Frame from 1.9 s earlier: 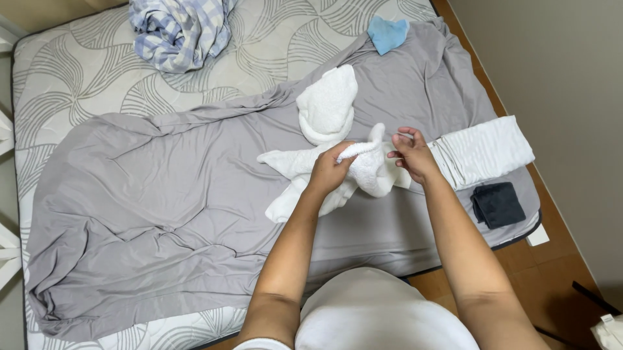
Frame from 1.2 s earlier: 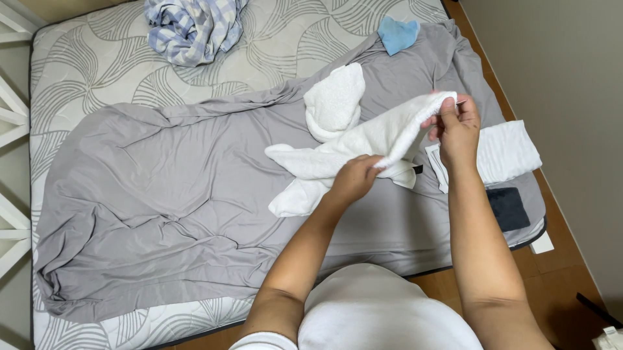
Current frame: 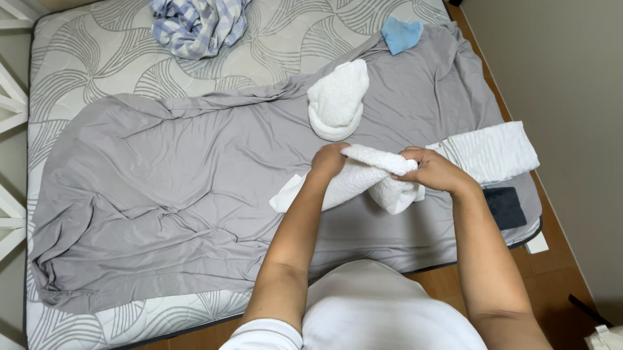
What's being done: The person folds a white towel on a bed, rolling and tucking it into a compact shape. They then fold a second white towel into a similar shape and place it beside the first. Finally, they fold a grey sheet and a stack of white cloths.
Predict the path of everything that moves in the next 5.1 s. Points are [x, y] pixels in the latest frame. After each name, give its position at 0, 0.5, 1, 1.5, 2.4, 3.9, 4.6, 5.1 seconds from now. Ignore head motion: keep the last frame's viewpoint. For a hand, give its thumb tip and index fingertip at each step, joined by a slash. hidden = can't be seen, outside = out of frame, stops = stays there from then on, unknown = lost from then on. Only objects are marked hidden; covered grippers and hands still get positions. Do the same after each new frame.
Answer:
white towel with black tag: [358, 178] [368, 165] [369, 174] [359, 194] [359, 194] [376, 213] [368, 163] [375, 184]
rolled white towel bundle: [338, 99] [338, 99] [338, 99] [344, 113] [328, 48] [330, 43] stops
left hand: [346, 154]/[351, 147] [372, 133]/[377, 124] [367, 133]/[372, 123] [332, 134]/[327, 133] [311, 82]/[301, 76] [368, 185]/[361, 172] [364, 152]/[368, 140] [372, 200]/[368, 174]
right hand: [395, 179]/[390, 171] [412, 152]/[412, 135] [408, 151]/[407, 153] [369, 141]/[382, 130] [337, 61]/[346, 56] [386, 181]/[401, 168] [389, 191]/[391, 193] [401, 191]/[406, 184]

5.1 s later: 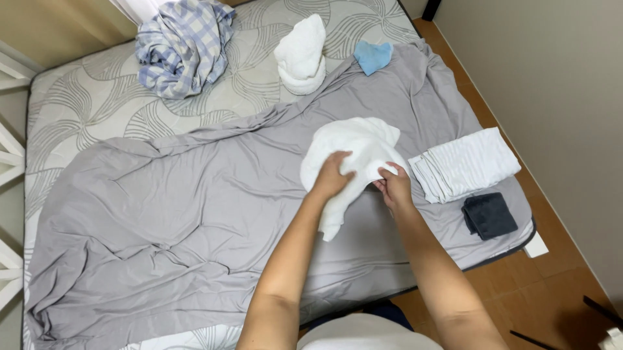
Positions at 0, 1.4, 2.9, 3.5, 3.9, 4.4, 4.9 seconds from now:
white towel with black tag: [356, 160] [344, 154] [351, 146] [391, 55] [328, 132] [292, 166] [287, 166]
left hand: [354, 173]/[347, 149] [343, 161]/[346, 158] [340, 103]/[340, 97] [340, 28]/[347, 19] [265, 125]/[263, 119] [224, 182]/[221, 179] [240, 230]/[242, 231]
right hand: [382, 166]/[386, 160] [350, 173]/[358, 165] [385, 142]/[386, 134] [435, 71]/[453, 55] [335, 174]/[332, 167] [277, 243]/[286, 220] [285, 224]/[288, 212]

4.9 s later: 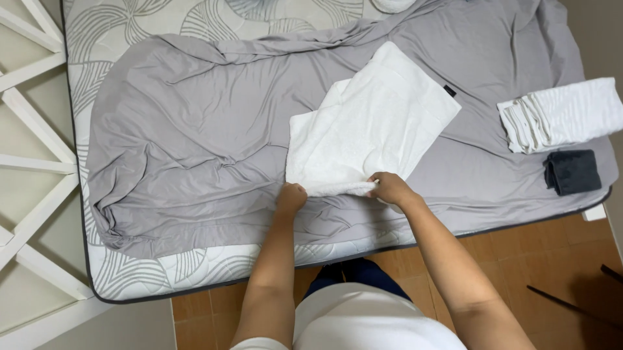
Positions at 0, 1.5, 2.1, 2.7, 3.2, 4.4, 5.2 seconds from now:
white towel with black tag: [368, 131] [378, 134] [335, 157] [340, 153] [339, 177] [337, 179] [340, 168]
left hand: [302, 192]/[302, 192] [296, 130]/[298, 128] [301, 183]/[298, 166] [327, 187]/[333, 180] [307, 208]/[308, 201] [326, 194]/[328, 188] [355, 223]/[353, 217]
right hand: [368, 198]/[369, 184] [350, 193]/[349, 184] [323, 208]/[324, 201] [373, 210]/[376, 190] [372, 222]/[374, 212] [389, 231]/[391, 229] [404, 230]/[420, 221]

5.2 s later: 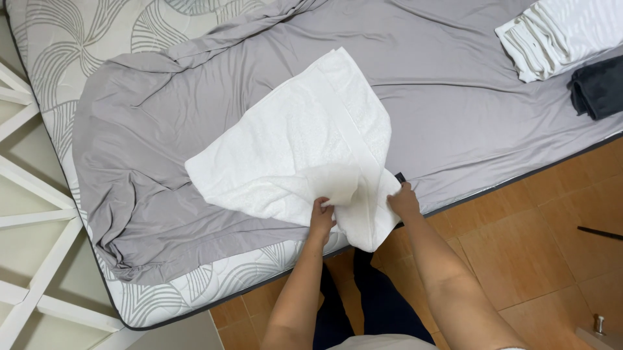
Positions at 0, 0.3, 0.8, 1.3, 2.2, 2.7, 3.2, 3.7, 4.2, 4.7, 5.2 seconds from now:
white towel with black tag: [307, 151] [304, 151] [310, 156] [286, 170] [298, 176] [305, 150] [299, 157] [304, 157] [314, 148] stops
left hand: [332, 205]/[330, 198] [328, 187]/[325, 179] [288, 183]/[282, 170] [281, 207]/[280, 196] [299, 198]/[298, 183] [283, 171]/[282, 161] [263, 142]/[259, 140] [265, 119]/[265, 117] [279, 170]/[282, 153] [229, 186]/[232, 168] [216, 178]/[222, 167]
right hand: [390, 196]/[406, 182] [385, 197]/[393, 193] [432, 206]/[443, 201] [319, 228]/[338, 193] [330, 192]/[327, 186] [335, 164]/[336, 156] [338, 119]/[338, 119] [335, 82]/[336, 81] [296, 159]/[298, 149] [276, 196]/[283, 176] [299, 202]/[302, 187]

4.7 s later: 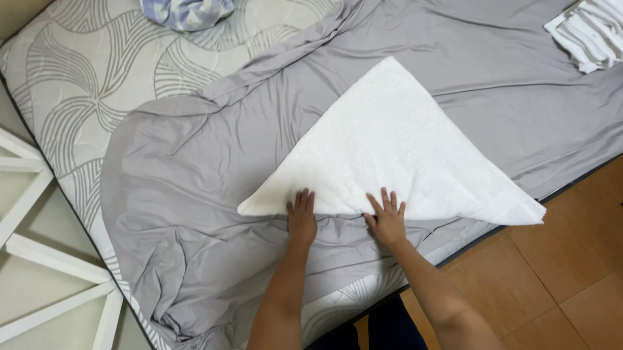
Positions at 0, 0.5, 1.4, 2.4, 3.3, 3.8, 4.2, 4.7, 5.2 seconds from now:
white towel with black tag: [389, 156] [391, 159] [393, 151] [455, 252] [381, 168] [357, 146] [343, 141] [332, 138] [337, 171]
left hand: [309, 212]/[310, 193] [300, 207]/[303, 194] [331, 189]/[336, 194] [378, 301]/[383, 303] [311, 145]/[313, 152] [378, 179]/[376, 174] [392, 217]/[376, 188] [358, 194]/[362, 178] [403, 198]/[399, 184]
right hand: [364, 214]/[368, 193] [383, 216]/[384, 200] [466, 187]/[455, 193] [595, 192]/[567, 207] [446, 90]/[432, 92] [409, 153]/[410, 148] [388, 187]/[401, 189] [382, 177]/[389, 177] [417, 168]/[424, 171]

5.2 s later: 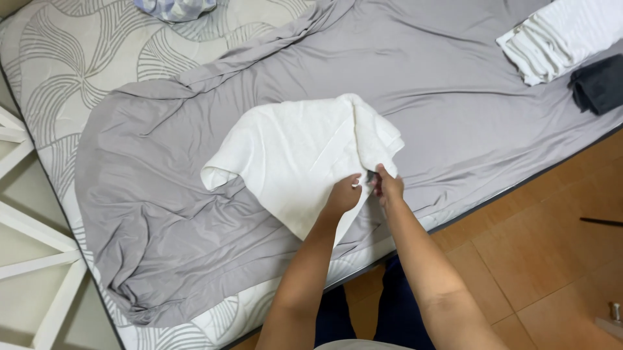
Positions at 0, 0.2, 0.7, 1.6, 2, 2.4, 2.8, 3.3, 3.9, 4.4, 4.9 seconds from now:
white towel with black tag: [307, 157] [313, 154] [344, 145] [340, 147] [333, 142] [321, 141] [320, 139] [321, 150] [321, 150] [345, 155] [343, 159]
left hand: [362, 189]/[361, 176] [369, 164]/[364, 151] [417, 145]/[413, 134] [272, 168]/[266, 164] [247, 170]/[236, 165] [223, 166]/[216, 162] [188, 144]/[191, 137] [273, 145]/[276, 139] [340, 137]/[340, 128] [354, 120]/[356, 107] [356, 141]/[358, 128]
right hand: [381, 164]/[388, 169] [405, 150]/[394, 155] [489, 93]/[487, 93] [320, 146]/[321, 141] [268, 164]/[268, 162] [258, 159]/[268, 154] [268, 155]/[277, 149] [318, 141]/[323, 139] [390, 128]/[389, 125] [397, 110]/[405, 102] [409, 127]/[413, 130]

